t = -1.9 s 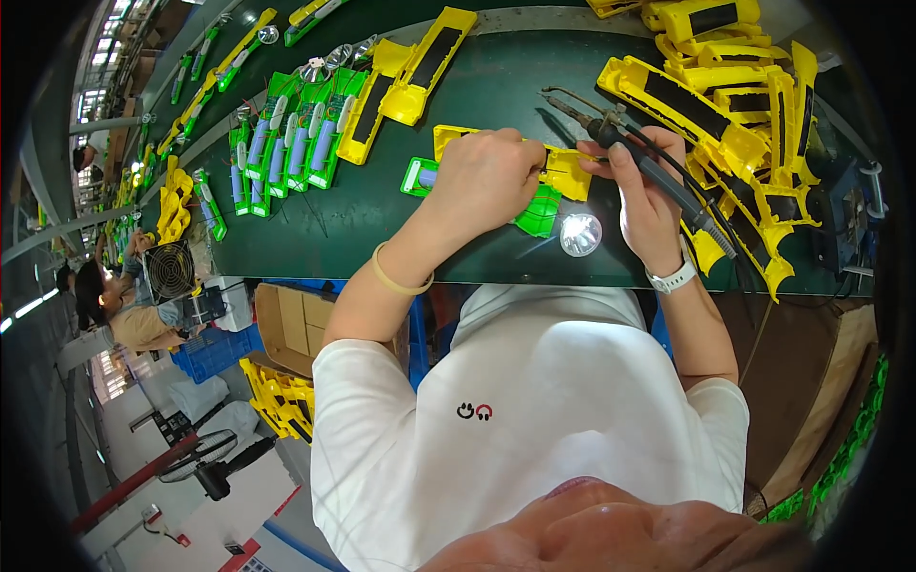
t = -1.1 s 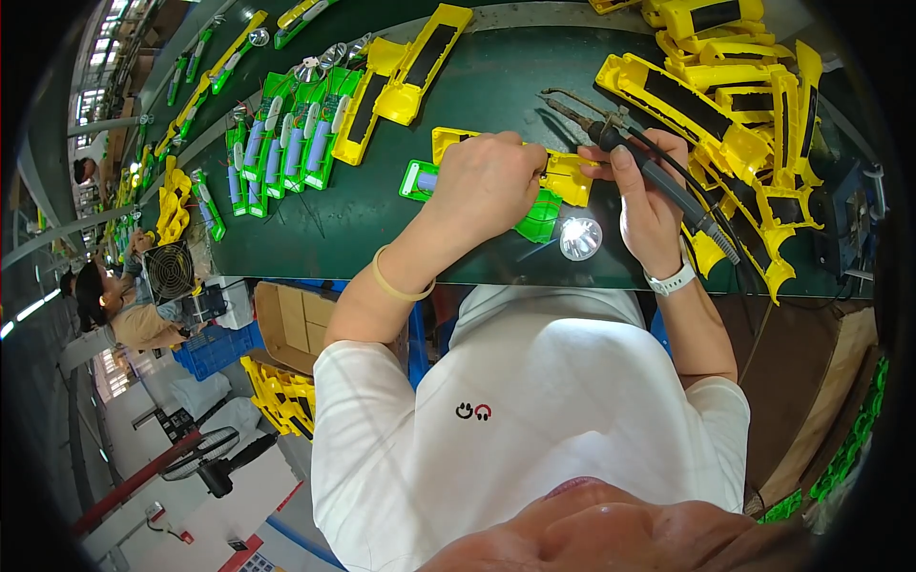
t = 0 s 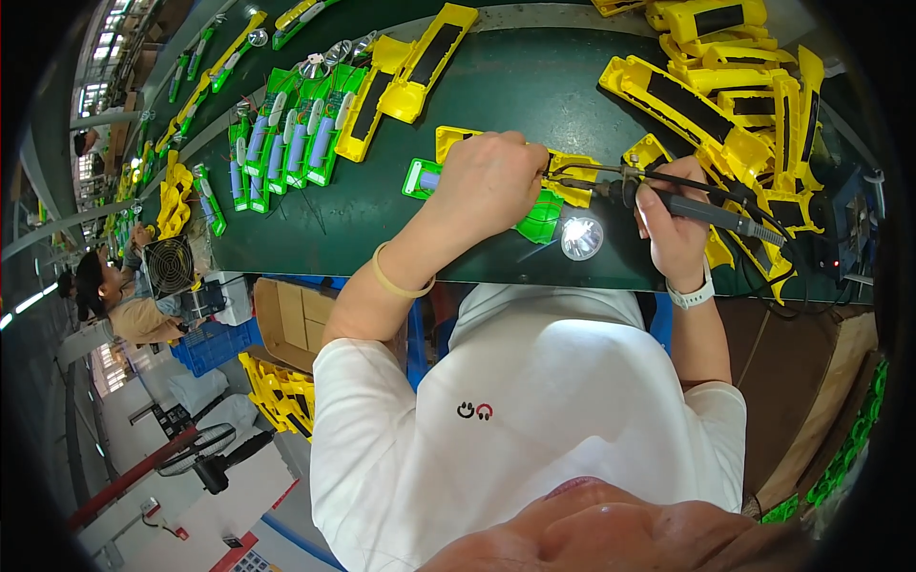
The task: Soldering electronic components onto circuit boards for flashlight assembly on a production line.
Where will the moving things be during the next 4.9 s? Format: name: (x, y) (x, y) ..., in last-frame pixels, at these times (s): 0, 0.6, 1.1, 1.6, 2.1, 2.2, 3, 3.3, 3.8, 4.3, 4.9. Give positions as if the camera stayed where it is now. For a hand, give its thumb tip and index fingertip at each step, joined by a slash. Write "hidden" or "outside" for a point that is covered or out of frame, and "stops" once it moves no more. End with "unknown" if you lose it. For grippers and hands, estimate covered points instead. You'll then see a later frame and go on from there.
soldering iron: (673, 203) (678, 183) (649, 167) (649, 169) (658, 170) (653, 175) (582, 174) (615, 184) (668, 150) (660, 199) (668, 194)
yellow flashlight shell: (552, 169) (555, 168) (555, 169) (549, 169) (519, 164) (519, 164) (519, 164) (519, 164) (512, 159) (505, 165) outside
green flashlight body with battery and reflector: (531, 213) (531, 213) (531, 213) (531, 213) (531, 213) (531, 213) (531, 213) (531, 213) (531, 213) (465, 203) outside
yellow flashlight shell: (661, 169) (661, 169) (661, 169) (661, 169) (661, 169) (661, 169) (661, 169) (661, 169) (590, 121) (586, 107) (578, 106)
left hand: (532, 176)/(532, 170) (532, 177)/(532, 170) (533, 177)/(531, 171) (535, 183)/(526, 175) (466, 181)/(460, 161) (457, 173)/(452, 156) (447, 158)/(451, 158) (448, 157)/(449, 156) (444, 159)/(445, 154) (456, 161)/(459, 141) outside
right hand: (637, 192)/(656, 187) (657, 169)/(670, 154) (616, 149)/(629, 138) (615, 151)/(628, 140) (624, 164)/(647, 148) (616, 167)/(642, 149) (537, 172)/(557, 157) (584, 183)/(600, 160) (658, 159)/(664, 122) (659, 199)/(665, 172) (664, 204)/(668, 177)

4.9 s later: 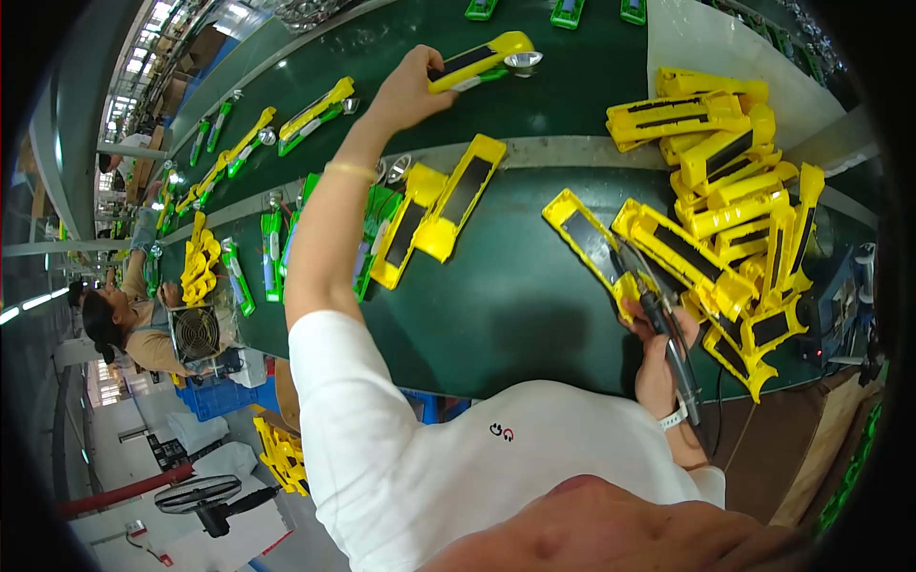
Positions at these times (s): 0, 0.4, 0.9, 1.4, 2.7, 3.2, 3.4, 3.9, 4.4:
soldering iron: (664, 329) (663, 338) (669, 319) (701, 367) (666, 384) (669, 381) (671, 380) (670, 392) (667, 392)
yellow flashlight shell: (475, 61) (428, 131) stops
green flashlight body with battery and reflector: (479, 79) (415, 142) stops
yellow flashlight shell: (595, 247) (584, 268) (577, 285) stops
green flashlight body with battery and reflector: hidden hidden (546, 336) (561, 331) (568, 340) stops
left hand: (455, 99)/(440, 71) (499, 5)/outside (500, 325)/(533, 285) (503, 334)/(506, 302) (558, 334)/(559, 330) (561, 336)/(558, 330) (551, 341)/(545, 323) (541, 345)/(562, 340) (539, 353)/(572, 343)
right hand: (659, 342)/(667, 310) (656, 365)/(664, 334) (665, 331)/(663, 300) (709, 384)/(711, 347) (637, 376)/(657, 366) (656, 375)/(666, 361) (656, 374)/(667, 361) (654, 383)/(670, 372) (648, 381)/(666, 374)

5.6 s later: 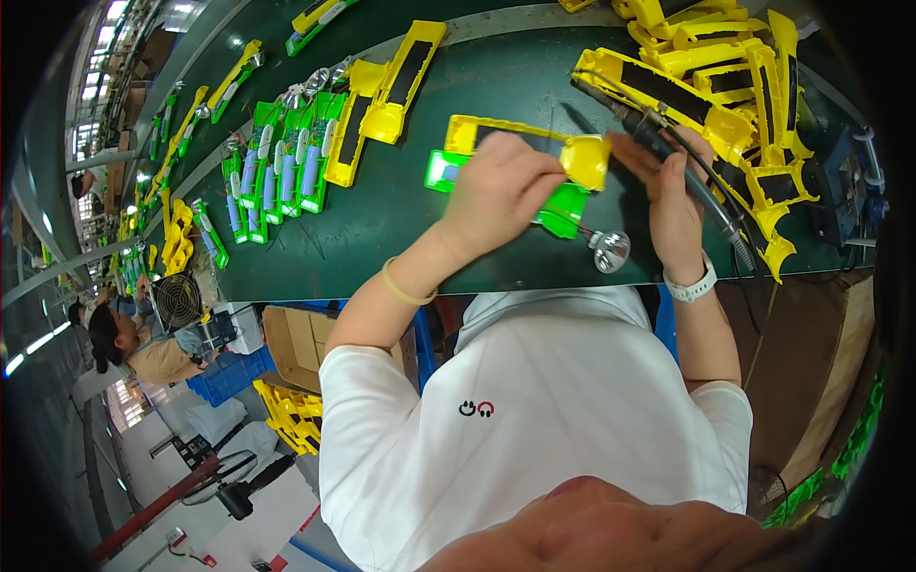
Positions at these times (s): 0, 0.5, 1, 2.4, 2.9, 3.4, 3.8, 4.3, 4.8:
soldering iron: (670, 157) (692, 204) (671, 193) (661, 151) (679, 132) (667, 124) (616, 148) (591, 161) (693, 159)
yellow flashlight shell: (530, 146) (543, 148) (545, 151) (559, 161) (501, 140) (501, 140) (501, 140) (501, 140) (515, 150)
left hand: (557, 184)/(554, 176) (532, 166)/(540, 157) (533, 164)/(540, 158) (551, 161)/(536, 131) (568, 173)/(571, 145) (556, 180)/(575, 165) (462, 159)/(463, 147) (457, 154)/(455, 148) (455, 149)/(459, 146)
right hand: (674, 155)/(664, 129) (670, 196)/(684, 183) (627, 185)/(643, 178) (634, 135)/(637, 123) (671, 122)/(678, 117) (659, 111)/(668, 106) (582, 147)/(605, 127) (554, 158)/(576, 145) (710, 168)/(716, 142)

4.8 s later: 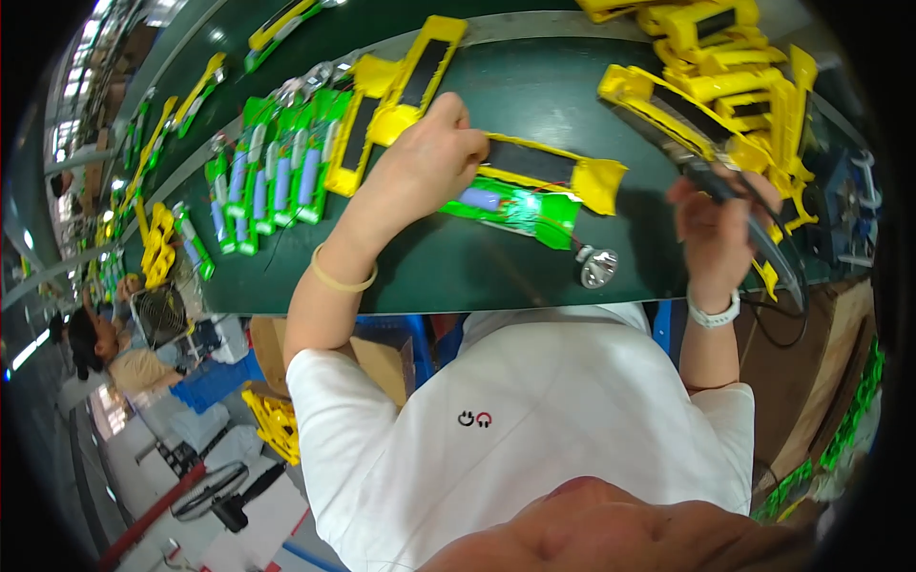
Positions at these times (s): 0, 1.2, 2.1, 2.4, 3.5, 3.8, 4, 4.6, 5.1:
soldering iron: (716, 189) (756, 207) (667, 200) (668, 174) (691, 236) (673, 239) (665, 238) (675, 232) (677, 236)
yellow flashlight shell: (541, 167) (556, 222) (317, 7) stops
green flashlight body with battery and reflector: (511, 207) (539, 244) (324, 24) stops
yellow flashlight shell: (687, 117) (604, 121) (536, 171) (543, 140) (546, 159) stops
green flashlight body with battery and reflector: hidden hidden hidden outside (542, 208) stops
left hand: (470, 160)/(474, 158) (474, 241)/(481, 218) outside outside (530, 224)/(534, 216) (516, 217)/(513, 206) (515, 219)/(513, 208) (520, 222)/(515, 207) (512, 232)/(520, 217)
right hand: (732, 199)/(737, 173) (744, 192)/(762, 159) (660, 209)/(644, 177) (672, 190)/(653, 160) (672, 229)/(683, 215) (637, 235)/(654, 220) (627, 236)/(646, 218) (654, 230)/(665, 212) (656, 232)/(666, 216)

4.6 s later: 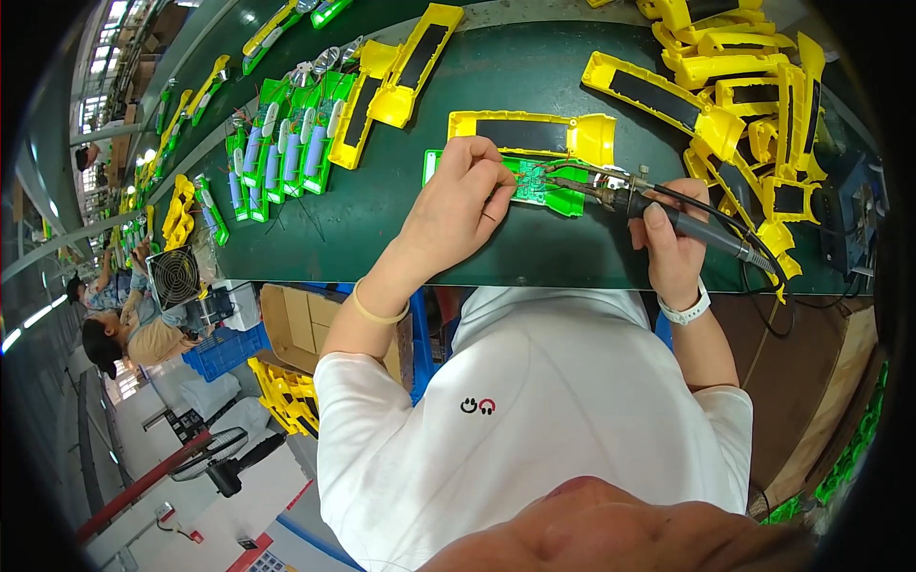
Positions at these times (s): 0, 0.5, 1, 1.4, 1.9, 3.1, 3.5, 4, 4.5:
soldering iron: (670, 217) (672, 221) (665, 226) (690, 221) (717, 203) (690, 193) (678, 195) (700, 203) (674, 151)
yellow flashlight shell: (531, 136) (531, 136) (531, 136) (531, 136) (531, 136) (560, 148) stops
left hand: (511, 196)/(505, 180) (500, 204)/(507, 189) (502, 208)/(518, 191) (501, 206)/(519, 189) (546, 177)/(538, 166) (538, 159)/(546, 155) (534, 167)/(543, 159) stops
right hand: (646, 212)/(662, 197) (647, 214)/(663, 201) (632, 219)/(651, 207) (675, 213)/(682, 198) (722, 202)/(723, 181) (662, 182)/(682, 176) (644, 186)/(665, 178) (673, 188)/(691, 180) (640, 134)/(654, 117)

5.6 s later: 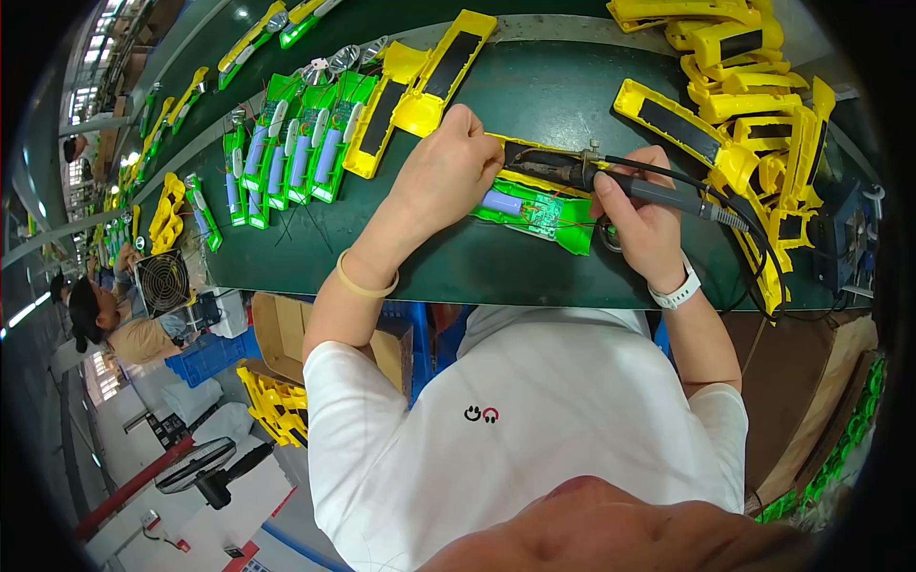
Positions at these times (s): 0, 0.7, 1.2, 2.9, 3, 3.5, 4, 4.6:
soldering iron: (640, 190) (736, 203) (760, 207) (698, 190) (682, 185) (711, 260) (694, 263) (700, 258)
yellow flashlight shell: (541, 164) (558, 171) (569, 177) outside stops
yellow flashlight shell: (684, 132) (684, 132) (668, 127) (575, 164) (574, 162) (570, 156) stops
left hand: (495, 166)/(493, 161) (491, 166)/(490, 159) (505, 153)/(500, 139) (474, 192)/(508, 132) (494, 226)/(521, 182) (562, 235)/(566, 230) (548, 222)/(554, 214) (551, 223)/(553, 211)
right hand: (596, 185)/(618, 175) (723, 199)/(739, 178) (755, 219)/(767, 196) (688, 179)/(674, 163) (690, 175)/(676, 159) (700, 251)/(707, 237) (661, 249)/(680, 241) (682, 248)/(698, 236)

